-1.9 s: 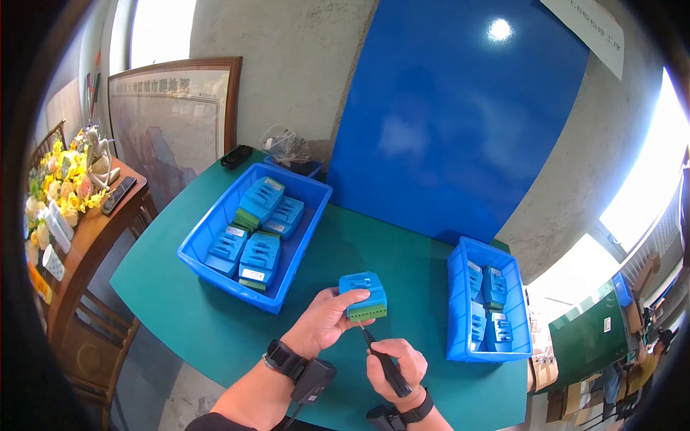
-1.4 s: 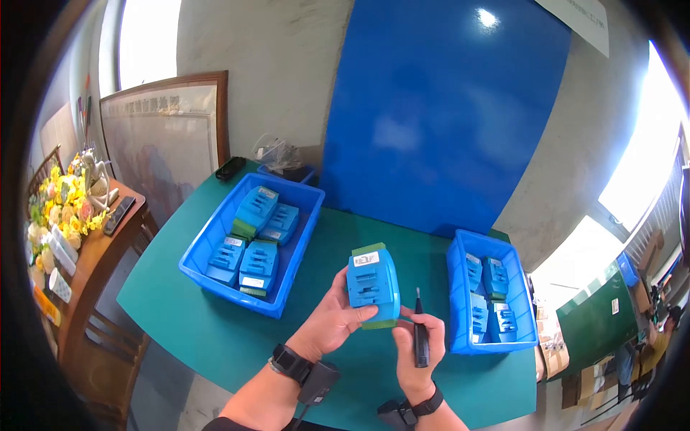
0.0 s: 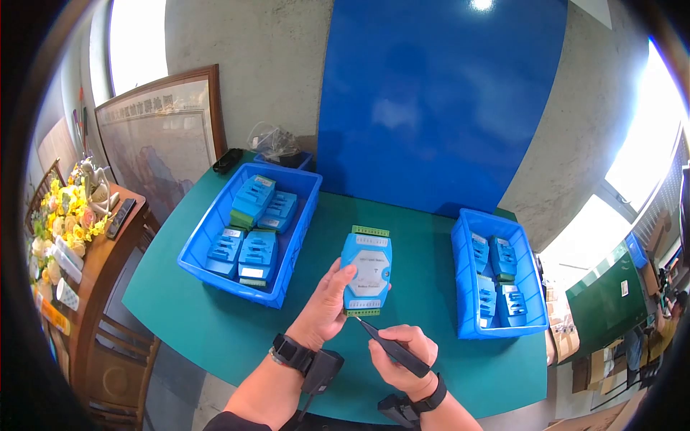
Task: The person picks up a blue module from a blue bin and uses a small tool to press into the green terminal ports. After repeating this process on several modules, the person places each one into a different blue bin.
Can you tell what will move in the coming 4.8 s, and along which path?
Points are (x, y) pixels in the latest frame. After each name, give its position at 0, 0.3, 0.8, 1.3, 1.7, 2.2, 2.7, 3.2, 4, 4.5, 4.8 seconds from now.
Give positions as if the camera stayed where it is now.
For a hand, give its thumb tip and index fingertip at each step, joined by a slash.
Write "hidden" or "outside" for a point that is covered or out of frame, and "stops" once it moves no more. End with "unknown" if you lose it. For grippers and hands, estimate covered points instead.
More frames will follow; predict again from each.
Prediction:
black screwdriver: (396, 349) (402, 346) (415, 342) (432, 327) (431, 322) (431, 322) (420, 330) (416, 331) (559, 289) (528, 229) (489, 245)
blue module with green terminals: (367, 270) (364, 269) (362, 268) (375, 283) (382, 293) (381, 292) (383, 295) (382, 288) (491, 283) (503, 230) (480, 245)
left hand: (351, 263)/(369, 255) (343, 258)/(367, 254) (342, 258)/(366, 254) (362, 272)/(379, 266) (374, 280)/(391, 276) (374, 280)/(387, 274) (387, 296)/(388, 274) (384, 292)/(386, 264) (360, 273)/(369, 271) (355, 274)/(358, 271) (358, 273)/(361, 269)
right hand: (371, 343)/(386, 335) (378, 337)/(394, 330) (391, 331)/(407, 329) (415, 325)/(433, 311) (419, 323)/(430, 305) (419, 321)/(429, 305) (400, 328)/(417, 308) (408, 333)/(412, 319) (532, 288)/(542, 265) (524, 234)/(525, 221) (494, 254)/(487, 240)

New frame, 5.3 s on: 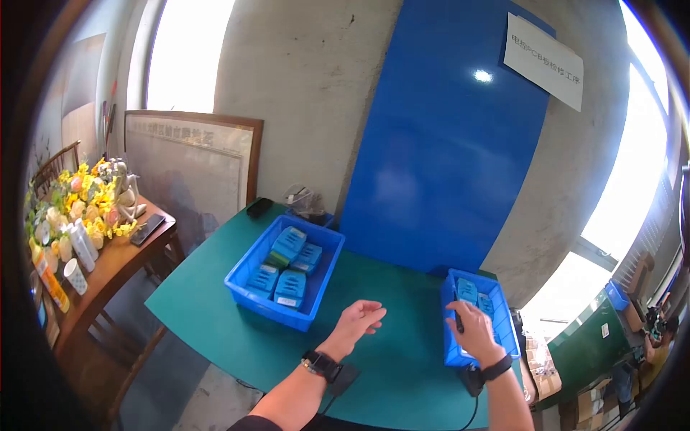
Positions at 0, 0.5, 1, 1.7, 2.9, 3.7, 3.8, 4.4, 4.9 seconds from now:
black screwdriver: (457, 317) (419, 346) (412, 348) (418, 349) (413, 373) (412, 373) (411, 375) (400, 379) (414, 373)
blue module with green terminals: (286, 246) (286, 246) (292, 243) (364, 277) (375, 328) stops
left hand: (381, 310)/(379, 308) (334, 246)/(335, 252) (294, 241)/(276, 232) (355, 267)/(359, 268) (371, 319)/(376, 316) (367, 316)/(368, 318) (367, 316)/(368, 318) (369, 319)/(359, 314) (367, 317)/(369, 311)
right hand: (451, 320)/(451, 308) (411, 342)/(414, 336) (401, 346)/(407, 339) (410, 344)/(414, 340) (405, 358)/(410, 357) (401, 361)/(405, 360) (401, 362)/(403, 361) (387, 367)/(391, 365) (405, 359)/(409, 357)

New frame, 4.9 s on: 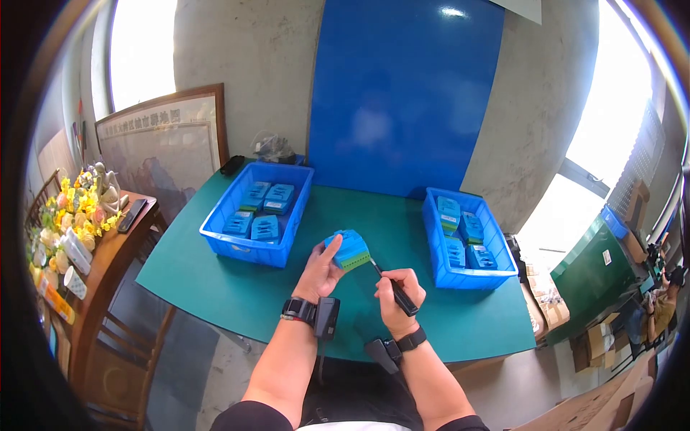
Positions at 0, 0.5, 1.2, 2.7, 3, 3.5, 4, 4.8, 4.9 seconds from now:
black screwdriver: (397, 292) (397, 279) (409, 280) (413, 270) (385, 271) (406, 266) (408, 264) (385, 253) (397, 259)
blue module with green terminals: (348, 249) (362, 241) (343, 238) (358, 252) (355, 250) (362, 257) (362, 258) (365, 251) (372, 246)
left hand: (338, 237)/(343, 235) (349, 246)/(350, 228) (336, 241)/(339, 229) (353, 261)/(357, 233) (349, 262)/(350, 232) (354, 269)/(360, 237) (353, 273)/(360, 239) (358, 267)/(359, 234) (355, 261)/(352, 230)
right hand: (385, 277)/(389, 274) (381, 268)/(395, 266) (411, 265)/(389, 265) (398, 259)/(406, 253) (361, 262)/(369, 254) (387, 256)/(390, 254) (384, 252)/(390, 252) (355, 259)/(386, 234) (362, 257)/(395, 231)

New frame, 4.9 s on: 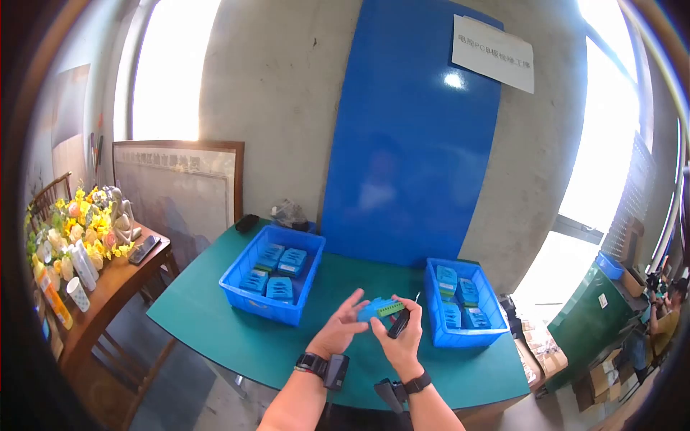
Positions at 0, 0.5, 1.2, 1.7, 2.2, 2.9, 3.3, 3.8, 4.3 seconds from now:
black screwdriver: (401, 321) (412, 329) (394, 328) (494, 293) (476, 281) (480, 279) (437, 298) (401, 305) (400, 312)
blue module with green terminals: (381, 310) (357, 301) (372, 314) (469, 290) (467, 282) stops
blue module with green terminals: (279, 290) (279, 290) (279, 290) (279, 290) (280, 290) (282, 291) (287, 282) (368, 301) (370, 303)
left hand: (364, 322)/(362, 296) (348, 309)/(349, 296) (366, 319)/(366, 305) (351, 307)/(353, 306) (335, 268)/(334, 266) (282, 292)/(283, 275) (291, 283)/(289, 261) (371, 294)/(352, 270) (358, 299)/(365, 303)
right hand: (372, 319)/(400, 299) (400, 322)/(402, 309) (371, 333)/(390, 317) (477, 295)/(490, 292) (467, 289)/(478, 278) (470, 284)/(477, 272) (424, 299)/(431, 286) (388, 301)/(389, 299) (385, 305)/(389, 301)

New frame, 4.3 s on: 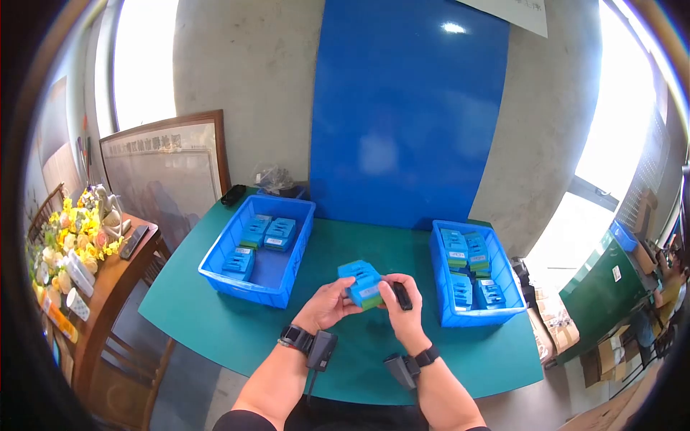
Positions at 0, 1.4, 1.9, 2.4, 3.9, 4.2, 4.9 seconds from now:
black screwdriver: (400, 293) (387, 325) (392, 319) (400, 318) (391, 317) (393, 323) (395, 327)
blue module with green terminals: (362, 283) (355, 279) (355, 281) (353, 278) (350, 269) stops
left hand: (350, 277)/(360, 280) (338, 269)/(348, 274) (338, 271)/(349, 276) (338, 272)/(349, 273) (328, 263)/(349, 262) (334, 266)/(348, 262) (347, 283)/(344, 262)
right hand: (381, 285)/(387, 279) (373, 314)/(376, 310) (380, 309)/(383, 305) (388, 304)/(392, 302) (378, 308)/(385, 301) (379, 315)/(385, 307) (381, 318)/(384, 313)

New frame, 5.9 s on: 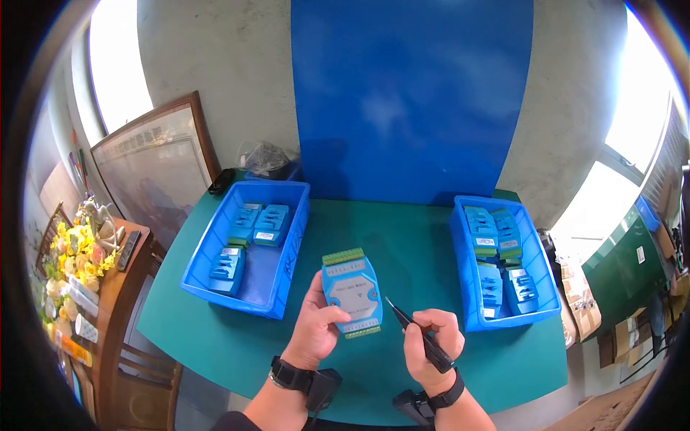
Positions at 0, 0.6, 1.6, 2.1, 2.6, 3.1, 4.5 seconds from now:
black screwdriver: (423, 339) (405, 344) (417, 324) (426, 342) (423, 344) (424, 343) (472, 344)
blue module with green terminals: (351, 293) (376, 313) (365, 309) (372, 304) (375, 310) (371, 309) (411, 345)
left hand: (346, 316)/(342, 265) (382, 323)/(379, 294) (362, 296)/(367, 284) (377, 321)/(374, 286) (376, 322)/(375, 289) (372, 317)/(369, 288) (397, 355)/(407, 326)
right hand: (405, 324)/(415, 322) (388, 334)/(399, 328) (395, 324)/(415, 311) (406, 336)/(427, 329) (402, 341)/(424, 333) (399, 338)/(423, 330) (442, 338)/(446, 324)

